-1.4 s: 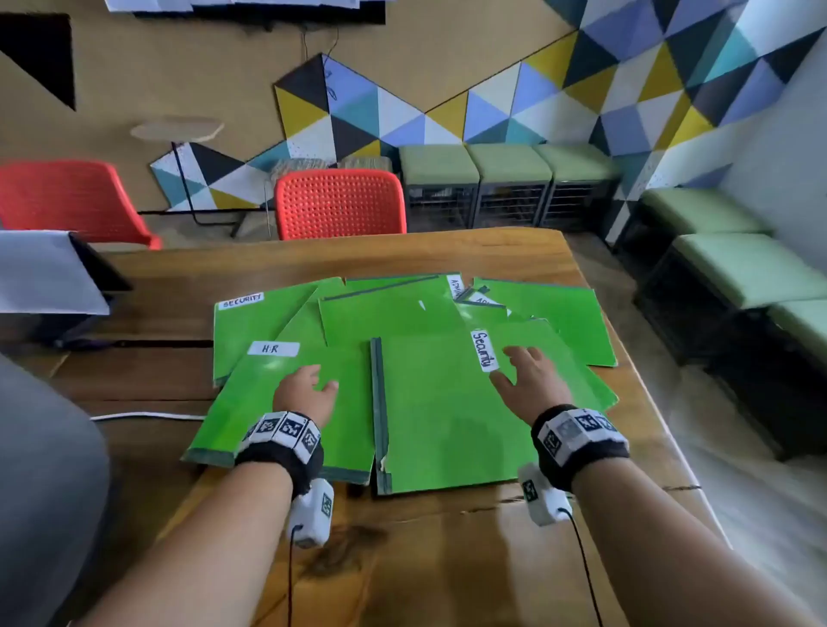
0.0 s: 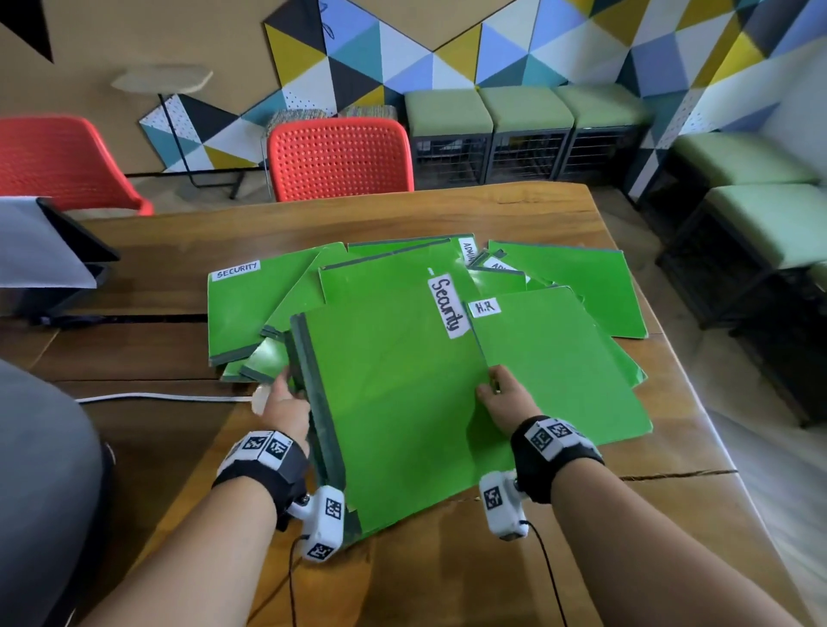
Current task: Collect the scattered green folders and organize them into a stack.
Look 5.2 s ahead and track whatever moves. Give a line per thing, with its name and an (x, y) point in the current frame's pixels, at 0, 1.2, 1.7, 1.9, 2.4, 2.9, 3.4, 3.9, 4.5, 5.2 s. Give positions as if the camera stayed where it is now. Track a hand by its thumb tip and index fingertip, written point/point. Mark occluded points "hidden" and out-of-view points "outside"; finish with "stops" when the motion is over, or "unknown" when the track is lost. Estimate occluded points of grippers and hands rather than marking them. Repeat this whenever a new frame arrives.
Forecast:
green folder with handwritten Security label: (394, 407) (507, 379) (377, 355) (340, 363) (353, 367) (396, 363) (388, 375) (368, 364) hidden hidden
green folder with wide HR label: (295, 362) hidden (306, 274) (277, 277) (318, 270) (381, 255) hidden hidden hidden hidden
green folder with small white fleck: (381, 278) (381, 278) (381, 278) (381, 278) (421, 274) (497, 290) hidden hidden hidden hidden
green SECURITY folder with speckled back: (498, 281) (498, 281) (498, 281) (498, 281) (498, 281) (498, 281) (472, 303) (475, 267) (389, 395) (358, 412)
green folder with torn white label: (620, 362) (620, 362) (620, 362) (620, 362) (620, 362) (620, 362) (620, 362) (620, 362) (620, 362) (478, 329)
left hand: (303, 396)/(298, 364) (434, 366)/(405, 352) (304, 352)/(288, 350) (268, 355)/(252, 355) (283, 348)/(264, 347) (331, 328)/(314, 323) (319, 353)/(313, 358) (287, 367)/(279, 376) (331, 384)/(291, 396) (302, 435)/(267, 409)
right hand: (481, 388)/(485, 375) (603, 367)/(593, 359) (492, 335)/(486, 333) (479, 329)/(497, 319) (472, 336)/(485, 327) (508, 335)/(506, 322) (509, 339)/(534, 335) (535, 310)/(539, 294) (450, 465)/(430, 466) (495, 419)/(454, 372)

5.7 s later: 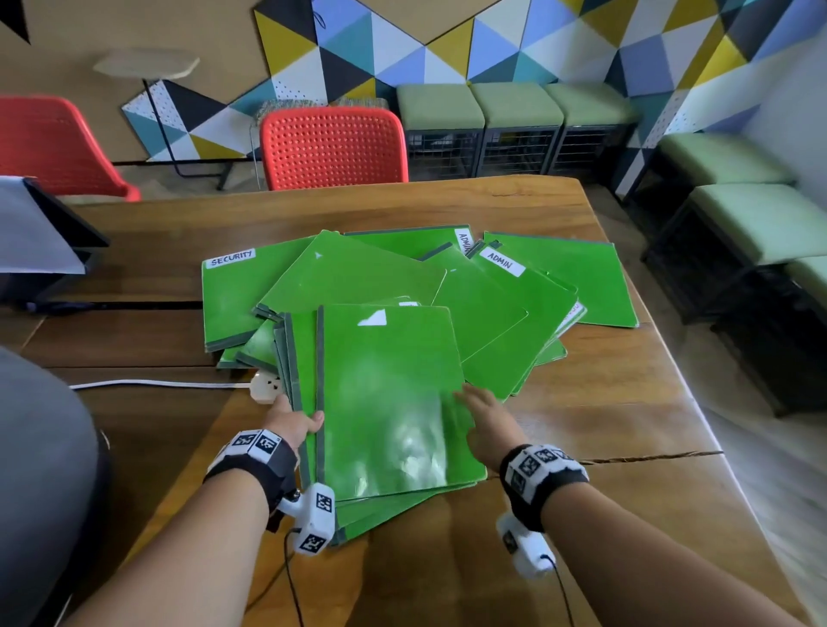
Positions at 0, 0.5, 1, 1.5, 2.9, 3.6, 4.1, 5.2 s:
green folder with torn white label: (394, 398) (318, 361) (256, 376) (267, 331) hidden hidden hidden hidden
green folder with tiny white triangle: (355, 278) (355, 278) (359, 279) (410, 267) (322, 352) (349, 367) (374, 371) hidden
unlabelled green folder with tiny mark: (478, 304) (478, 304) (478, 304) (478, 304) (448, 320) (477, 364) (494, 309) (376, 359)
left hand: (322, 423)/(280, 399) (264, 385)/(247, 386) (196, 413)/(174, 429) (227, 380)/(219, 393) (268, 381)/(238, 383) (288, 391)/(267, 383) (319, 399)/(283, 394) (324, 366)/(286, 368)
right hand: (481, 431)/(454, 391) (421, 362)/(423, 331) (405, 368)/(372, 332) (447, 325)/(442, 316) (459, 363)/(458, 329) (488, 403)/(522, 369) (571, 311)/(554, 288) (518, 364)/(567, 355)

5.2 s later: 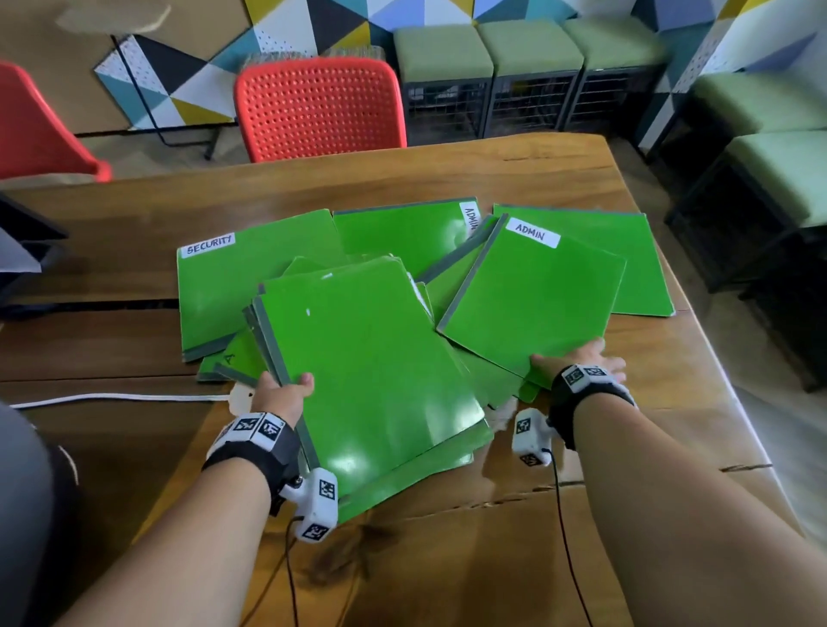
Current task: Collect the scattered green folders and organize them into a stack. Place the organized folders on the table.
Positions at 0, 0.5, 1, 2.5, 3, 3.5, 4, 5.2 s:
unlabelled green folder with tiny mark: (368, 368) (348, 400) hidden hidden hidden hidden hidden hidden
green folder with large ADMIN label: (532, 300) (476, 283) (302, 386) (394, 366) (395, 382) (400, 393) (398, 388) (378, 498)
plain green folder: (472, 368) (435, 345) (400, 322) hidden hidden hidden hidden hidden
left hand: (310, 376)/(269, 376) (283, 389)/(255, 394) (209, 420)/(195, 433) (294, 436)/(290, 419) (303, 495)/(275, 431) (297, 506)/(238, 427) (308, 475)/(256, 396) (270, 564)/(237, 548)
right hand: (533, 364)/(590, 352) (561, 335)/(566, 310) (440, 359)/(437, 350) (467, 415)/(486, 355) (487, 462)/(497, 384) (509, 482)/(526, 380) (514, 415)/(517, 374) (449, 547)/(457, 535)

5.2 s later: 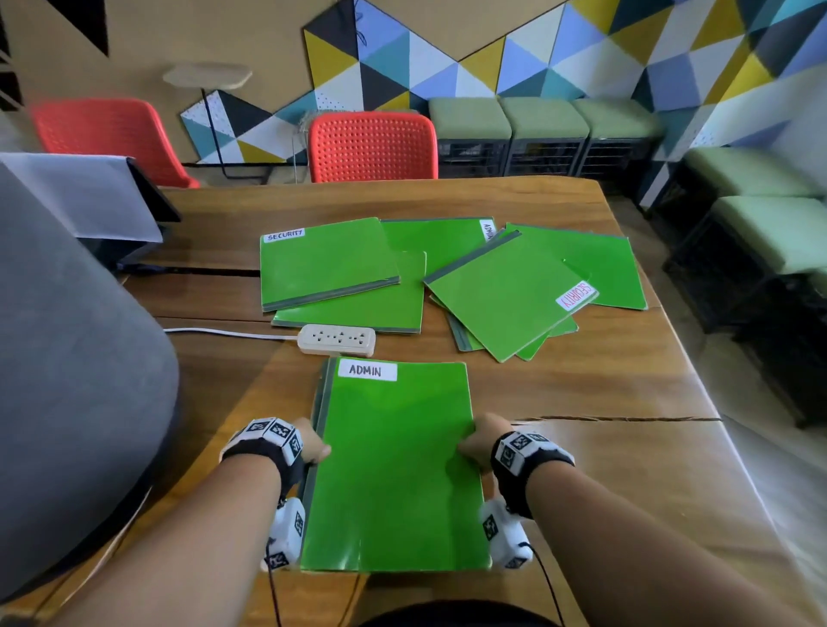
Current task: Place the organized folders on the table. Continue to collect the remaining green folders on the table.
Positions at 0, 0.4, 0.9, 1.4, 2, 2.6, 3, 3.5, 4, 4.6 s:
green folder with large ADMIN label: (394, 463) (380, 461) (376, 472) stops
green folder with red SECURITY label: (510, 295) (510, 295) (510, 295) (508, 292) (502, 305) (469, 313) (464, 293) (473, 334) (479, 323) (466, 321)
green folder with black SECURITY label: (328, 264) (328, 264) (328, 264) (328, 264) (328, 264) (328, 264) (328, 264) (332, 255) (341, 263) (386, 265)
left hand: (327, 444)/(300, 438) (313, 451)/(288, 444) (353, 346)/(342, 345) (445, 280)/(433, 265) (446, 299)/(442, 283) (401, 311)/(382, 307) (366, 308)/(370, 302) (356, 292)/(349, 275) (391, 302)/(386, 284) (383, 297)/(340, 298)
right hand: (462, 446)/(468, 444) (444, 437)/(450, 405) (487, 354)/(493, 354) (527, 324)/(547, 307) (534, 330)/(559, 308) (521, 326)/(537, 321) (521, 311)/(531, 308) (535, 343)/(541, 327) (542, 330)/(547, 312) (513, 306)/(525, 310)

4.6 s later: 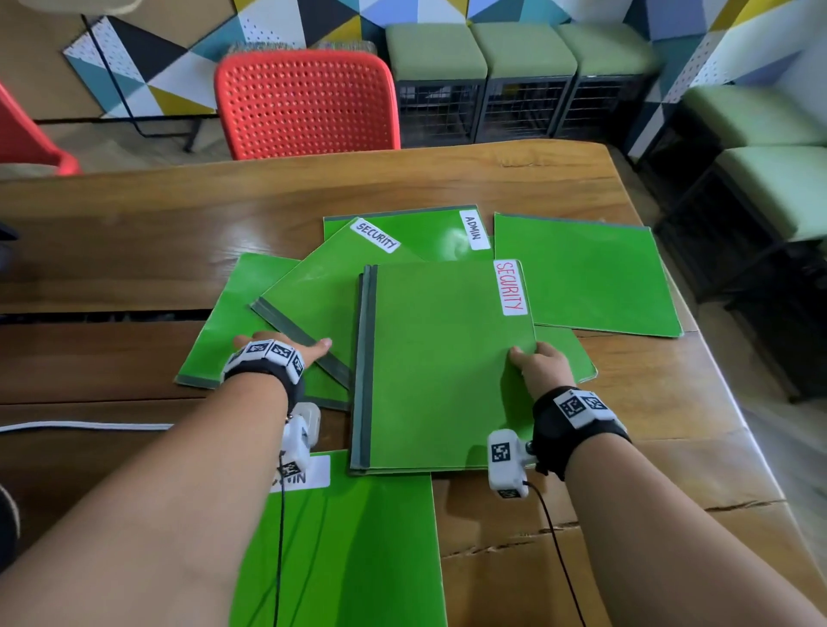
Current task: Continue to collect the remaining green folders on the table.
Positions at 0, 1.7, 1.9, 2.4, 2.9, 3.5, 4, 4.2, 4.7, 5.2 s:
green folder with red SECURITY label: (446, 366) (311, 317) (320, 319) (333, 323) (335, 322) (347, 329) (406, 378) (405, 377) (364, 464) (411, 281)
green folder with grey spine: (239, 317) (239, 317) (239, 317) (424, 294) hidden hidden hidden hidden hidden hidden
green folder with sideways ADMIN label: (426, 237) (426, 237) (426, 237) (426, 237) (425, 249) (467, 303) (526, 370) (526, 370) (526, 370) (503, 364)
unlabelled bright green folder: (584, 274) (584, 274) (584, 274) (584, 274) (584, 274) (584, 274) (618, 345) (613, 340) (406, 342) (399, 376)
left hand: (329, 344)/(268, 345) (264, 346)/(254, 353) (257, 348)/(261, 354) (277, 337)/(270, 339) (286, 326)/(265, 342) (286, 318)/(246, 327) (347, 364)/(296, 360) (345, 363)/(299, 362) (310, 324)/(294, 361) (328, 389)/(274, 359)
right hand: (511, 352)/(525, 348) (435, 337)/(441, 299) (439, 345)/(447, 311) (442, 335)/(446, 294) (425, 310)/(431, 283) (473, 375)/(477, 336) (541, 407)/(533, 350) (552, 397)/(532, 347) (491, 461)/(430, 415) (533, 405)/(539, 370)

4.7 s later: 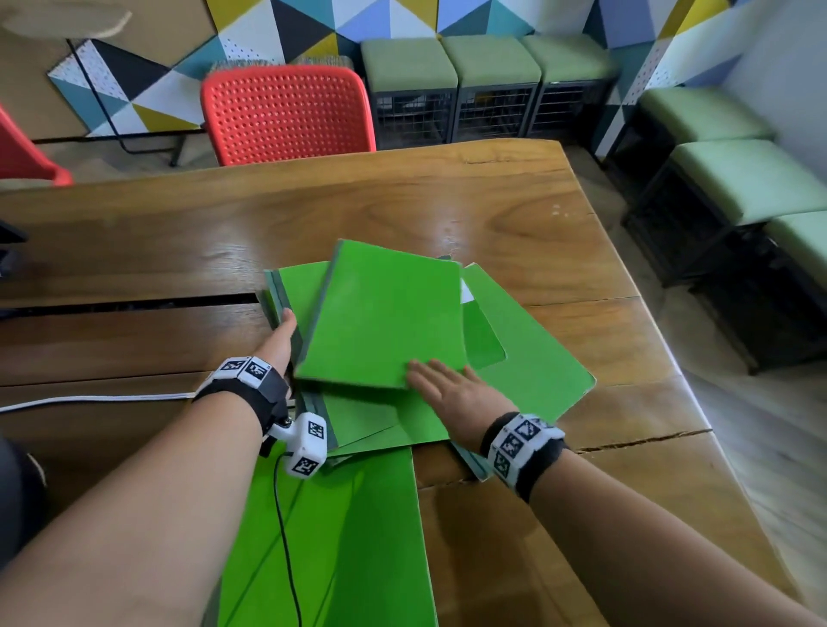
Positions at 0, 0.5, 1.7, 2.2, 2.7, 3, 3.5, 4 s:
green folder with red SECURITY label: (349, 411) (384, 258) hidden hidden hidden hidden hidden hidden
unlabelled bright green folder: (385, 317) (380, 348) (418, 249) (388, 267) (362, 270) (355, 255) (391, 244) (416, 297)
pale green folder with grey spine: (530, 362) (530, 362) (530, 362) (491, 383) (481, 358) (498, 248) (448, 375) hidden
left hand: (298, 296)/(286, 337) (316, 358)/(267, 336) (332, 286)/(337, 255) (321, 317)/(313, 281) (308, 301)/(289, 300) (296, 302)/(295, 292) (326, 292)/(317, 264) (337, 324)/(325, 283)
right hand: (458, 405)/(405, 369) (496, 363)/(502, 335) (552, 203)/(547, 179) (523, 365)/(539, 320) (526, 356)/(542, 350) (546, 284)/(542, 268) (518, 257)/(495, 251) (485, 335)/(493, 307)

